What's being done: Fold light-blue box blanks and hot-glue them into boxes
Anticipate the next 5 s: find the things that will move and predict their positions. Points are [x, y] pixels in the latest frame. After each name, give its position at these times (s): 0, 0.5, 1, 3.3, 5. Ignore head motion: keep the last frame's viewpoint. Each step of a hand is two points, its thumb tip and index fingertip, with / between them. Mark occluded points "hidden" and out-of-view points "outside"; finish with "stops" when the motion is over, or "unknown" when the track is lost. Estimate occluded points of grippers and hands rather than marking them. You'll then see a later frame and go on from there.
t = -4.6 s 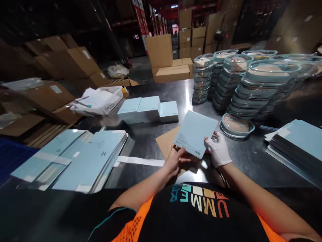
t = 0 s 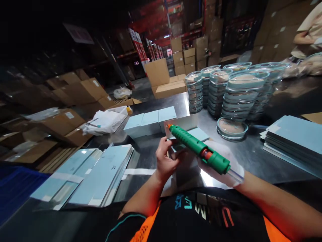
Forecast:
light-blue box blank: [185, 151] [186, 154] [193, 161] [193, 165] [181, 156]
green hot glue gun: [201, 150] [215, 161] [227, 171] [227, 171] [218, 136]
round lidded food container: [232, 128] [232, 128] [232, 128] [192, 154] hidden
left hand: [184, 151]/[178, 142] [174, 146]/[170, 139] [184, 154]/[178, 146] [186, 168]/[184, 161] [177, 153]/[170, 145]

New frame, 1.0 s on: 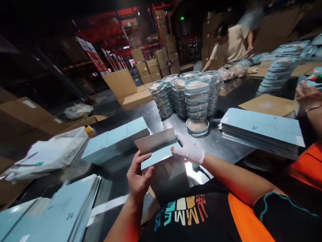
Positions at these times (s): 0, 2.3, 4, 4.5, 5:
light-blue box blank: [165, 167] [167, 170] [155, 165] [160, 167] [157, 182]
green hot glue gun: [195, 165] [195, 165] [186, 135] [184, 147] [184, 147]
round lidded food container: [198, 126] [168, 159] hidden hidden hidden
left hand: [154, 164]/[148, 157] [161, 176]/[159, 170] [149, 164]/[141, 158] [149, 171]/[144, 163] [149, 176]/[147, 168]
right hand: [168, 148]/[166, 138] [176, 159]/[171, 154] [177, 141]/[180, 146] unknown

